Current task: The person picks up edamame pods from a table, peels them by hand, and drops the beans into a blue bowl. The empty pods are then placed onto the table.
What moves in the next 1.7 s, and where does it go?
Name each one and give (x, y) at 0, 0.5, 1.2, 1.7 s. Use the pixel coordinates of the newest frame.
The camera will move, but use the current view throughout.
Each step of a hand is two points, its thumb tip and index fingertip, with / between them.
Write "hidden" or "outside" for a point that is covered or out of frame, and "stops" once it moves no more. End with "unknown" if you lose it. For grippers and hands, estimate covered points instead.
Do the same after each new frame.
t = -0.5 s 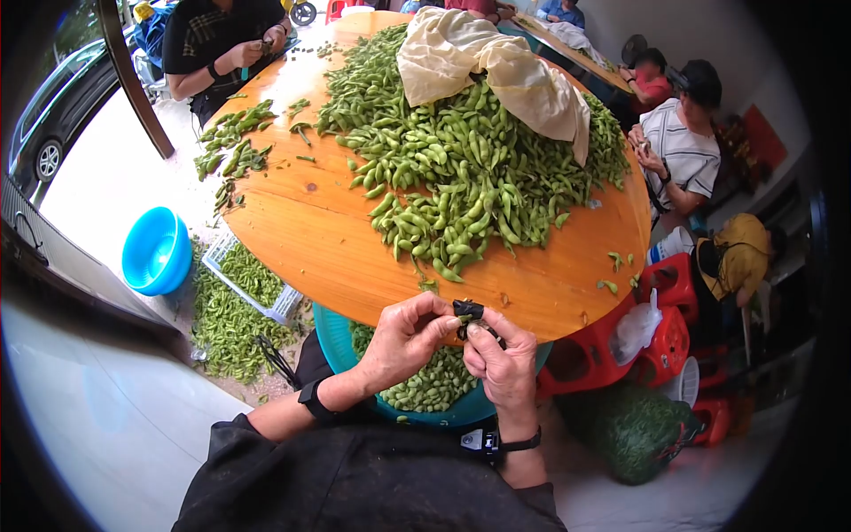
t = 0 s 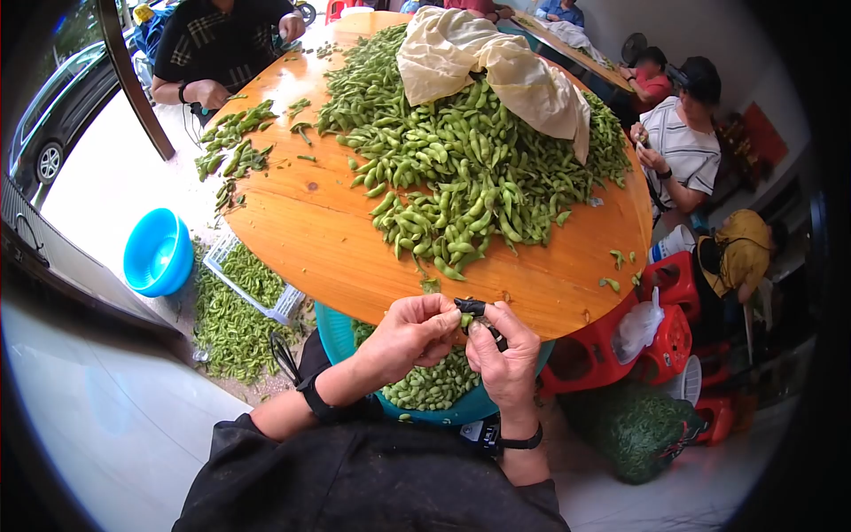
small black peeling tool: (480, 318) (480, 336) (490, 365) (500, 376)
left hand: (458, 314)/(451, 327) (456, 335)/(452, 343) (441, 355)/(438, 365) (291, 308)/(289, 282)
right hand: (472, 326)/(466, 313) (474, 347)/(480, 325) (480, 373)/(489, 358) (493, 382)/(498, 372)

